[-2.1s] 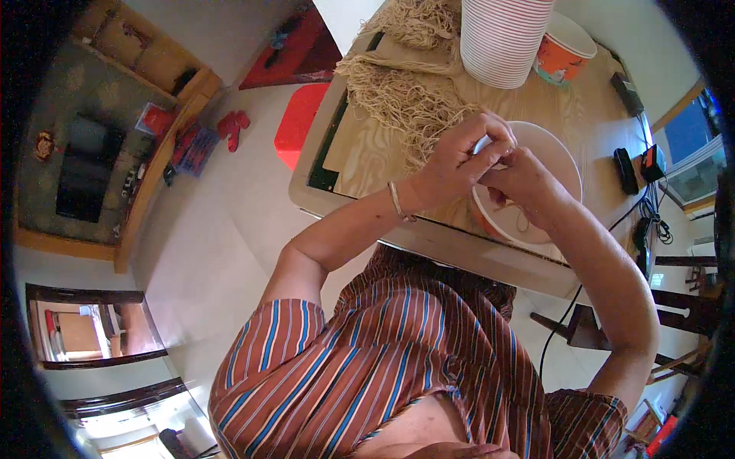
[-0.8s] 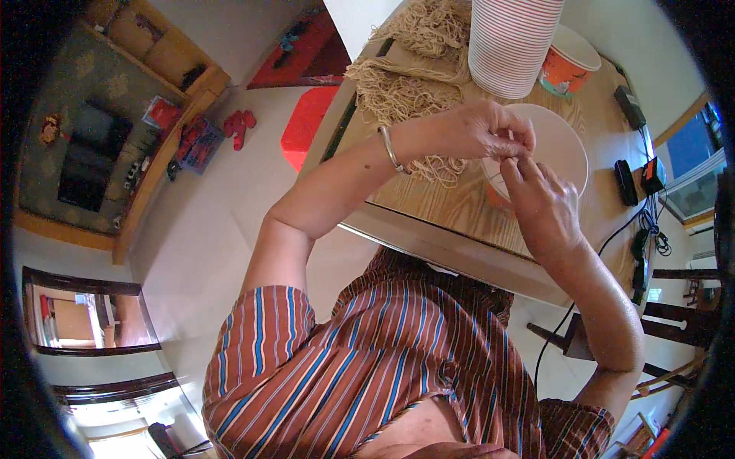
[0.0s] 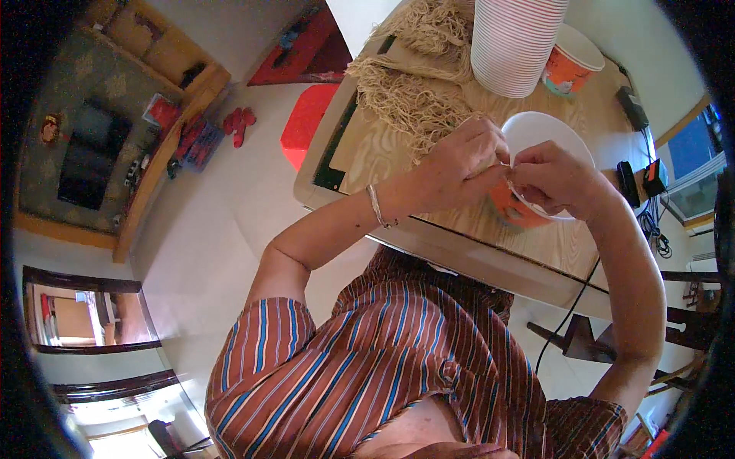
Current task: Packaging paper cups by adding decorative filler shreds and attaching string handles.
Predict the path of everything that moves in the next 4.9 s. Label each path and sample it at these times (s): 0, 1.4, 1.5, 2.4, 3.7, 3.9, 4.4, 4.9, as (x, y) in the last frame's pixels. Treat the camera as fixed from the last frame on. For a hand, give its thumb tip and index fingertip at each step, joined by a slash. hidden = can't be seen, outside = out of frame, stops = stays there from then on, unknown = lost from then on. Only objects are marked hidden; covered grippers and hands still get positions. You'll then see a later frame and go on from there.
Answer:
orange paper cup with white inside: (543, 170) (552, 165) (552, 165) (555, 142) (541, 116) (542, 118) (538, 118) (536, 122)
piece of beige twine: (510, 171) (505, 162) (505, 161) (510, 131) (506, 108) (505, 108) (500, 110) (499, 111)
left hand: (504, 173)/(505, 157) (487, 145)/(493, 151) (486, 143)/(492, 149) (504, 140)/(502, 145) (500, 111)/(497, 136) (499, 116)/(495, 134) (488, 116)/(490, 105) (492, 111)/(493, 102)
right hand: (512, 175)/(518, 190) (523, 148)/(516, 157) (523, 147)/(516, 157) (525, 123)/(521, 134) (514, 102)/(515, 111) (514, 103)/(515, 111) (505, 111)/(509, 117) (504, 117)/(506, 120)

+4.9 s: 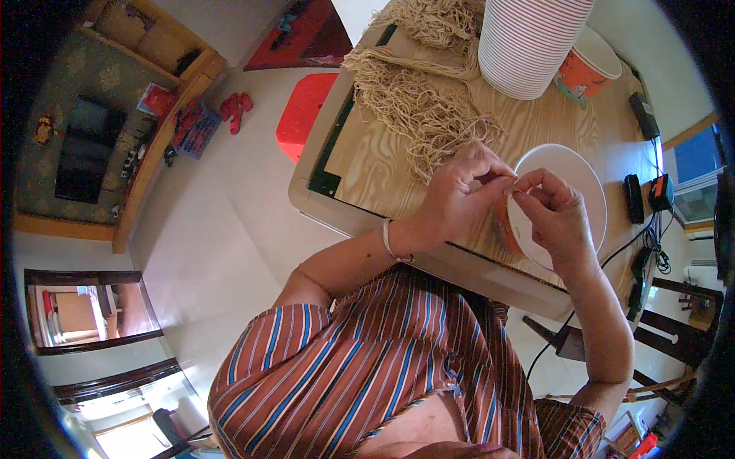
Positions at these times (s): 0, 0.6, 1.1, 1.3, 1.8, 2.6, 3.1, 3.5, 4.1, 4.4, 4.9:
orange paper cup with white inside: (555, 208) (551, 212) (550, 215) (550, 214) (553, 215) (555, 221) (555, 226) (551, 232) (544, 242) stops
piece of beige twine: (513, 186) (511, 187) (509, 191) (507, 188) (509, 191) (512, 197) (520, 203) (519, 204) (509, 214) (511, 217) (508, 230)
left hand: (505, 185)/(508, 173) (505, 186)/(503, 181) (499, 199)/(504, 189) (497, 195)/(501, 181) (497, 196)/(499, 184) (504, 202)/(504, 190) (514, 198)/(508, 192) (514, 203)/(506, 199) (506, 213)/(500, 208) (506, 217)/(502, 210) (501, 230)/(500, 215)
right hand: (518, 194)/(520, 197) (513, 195)/(515, 198) (513, 194)/(513, 197) (513, 193)/(513, 198) (516, 195)/(516, 200) (515, 202)/(515, 204) (523, 209)/(529, 206) (522, 216)/(526, 206) (512, 229)/(516, 221) (515, 224)/(517, 219) (513, 225)/(513, 228)

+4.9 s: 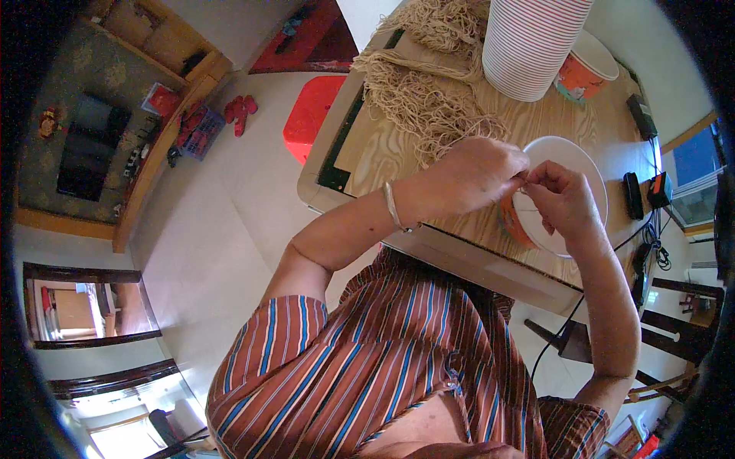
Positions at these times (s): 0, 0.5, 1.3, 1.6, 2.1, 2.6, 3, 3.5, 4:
orange paper cup with white inside: (556, 196) (556, 191) (547, 191) (544, 189) (542, 190) (543, 190) (535, 189) stops
piece of beige twine: (525, 188) (526, 190) (515, 178) (512, 177) (514, 181) (515, 186) (512, 188) (511, 188) (503, 181)
left hand: (519, 187)/(516, 175) (517, 186)/(518, 181) (508, 175)/(512, 178) (508, 173)/(509, 178) (510, 180)/(508, 180) (509, 180)/(508, 181) (505, 191)/(505, 182) (498, 186)/(505, 185) (495, 179)/(501, 181)
right hand: (528, 185)/(528, 188) (534, 188)/(533, 191) (519, 196)/(523, 187) (515, 190)/(520, 183) (519, 185)/(522, 184) (521, 183)/(521, 191) (516, 181)/(515, 190) (525, 174)/(518, 184) (503, 193)/(507, 179)

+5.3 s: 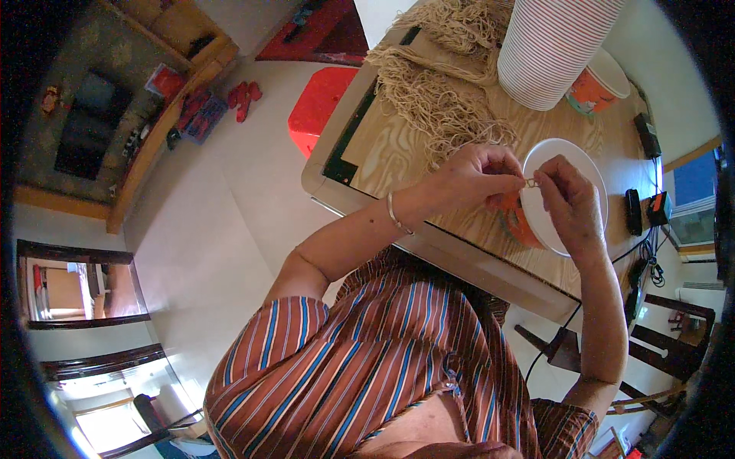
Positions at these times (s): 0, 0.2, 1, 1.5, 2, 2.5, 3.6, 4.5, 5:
orange paper cup with white inside: (558, 196) (554, 195) (545, 198) (551, 200) (551, 201) (550, 203) (538, 200) (578, 192) (571, 192)
piece of beige twine: (531, 182) (522, 179) (508, 184) (518, 182) (528, 185) (527, 190) (527, 183) (587, 211) (602, 215)
left hand: (521, 186)/(517, 183) (511, 182)/(507, 182) (496, 183)/(495, 174) (510, 189)/(512, 183) (510, 199)/(507, 195) (503, 192)/(501, 188) outside/(517, 458) (544, 235)/(552, 223) (570, 189)/(572, 163)
right hand: (540, 178)/(542, 182) (532, 177)/(534, 182) (519, 176)/(524, 182) (523, 177)/(527, 177) (553, 159)/(551, 143) (550, 166)/(548, 152) (559, 169)/(554, 155) (597, 194)/(598, 185) (597, 195)/(585, 185)

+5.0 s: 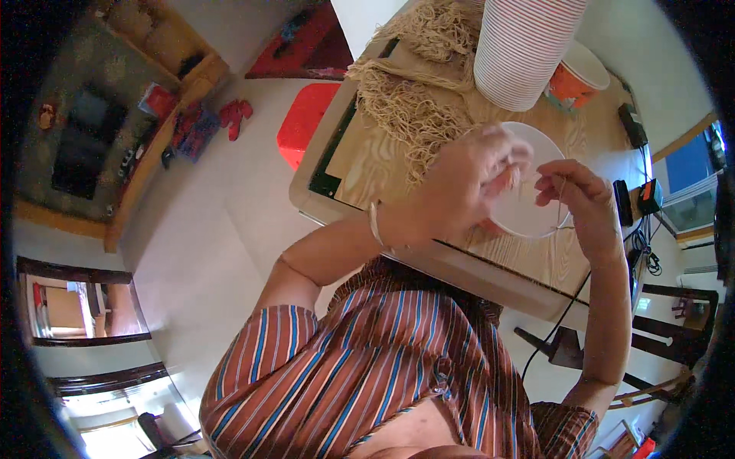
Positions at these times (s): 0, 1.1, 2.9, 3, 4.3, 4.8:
orange paper cup with white inside: (524, 181) (526, 188) (539, 180) (540, 180) (596, 207) (599, 210)
piece of beige twine: (559, 201) (516, 166) (527, 162) (528, 164) (582, 179) (583, 187)
left hand: (520, 177)/(521, 152) (509, 149)/(515, 135) (484, 155)/(494, 146) (483, 159)/(493, 150) (587, 172)/(567, 180) (581, 181)/(575, 184)
right hand: (554, 182)/(542, 174) (573, 172)/(572, 135) (544, 164)/(542, 168) (549, 164)/(546, 168) (584, 186)/(581, 189) (589, 191)/(588, 193)

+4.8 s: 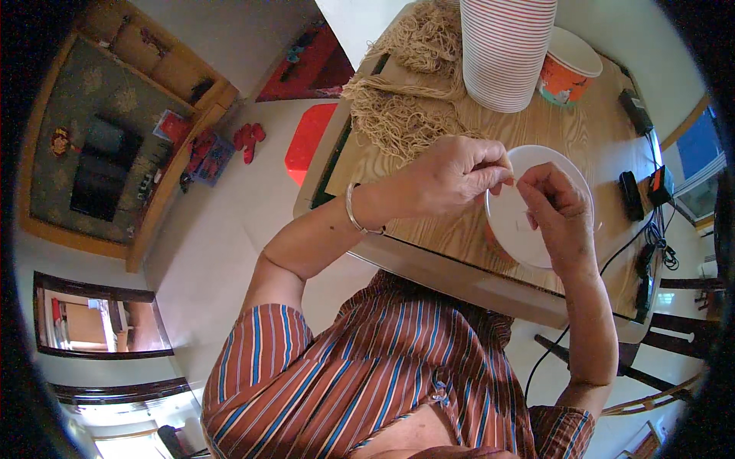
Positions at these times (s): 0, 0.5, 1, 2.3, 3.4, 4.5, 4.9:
orange paper cup with white inside: (537, 208) (534, 209) (538, 181) (539, 148) (537, 147) (520, 153) (497, 178)
piece of beige twine: (513, 184) (511, 179) (512, 154) (506, 134) (501, 130) (465, 124) (462, 146)
left hand: (505, 177)/(502, 182) (500, 179)/(496, 176) (504, 154)/(501, 148) (488, 132)/(493, 126) (489, 133)/(492, 126) (449, 120)/(453, 114) (457, 138)/(462, 131)
right hand: (522, 187)/(523, 189) (517, 187)/(520, 188) (518, 157)/(520, 162) (516, 131)/(514, 141) (508, 127)/(507, 136) (482, 138)/(483, 145) (462, 162)/(462, 163)

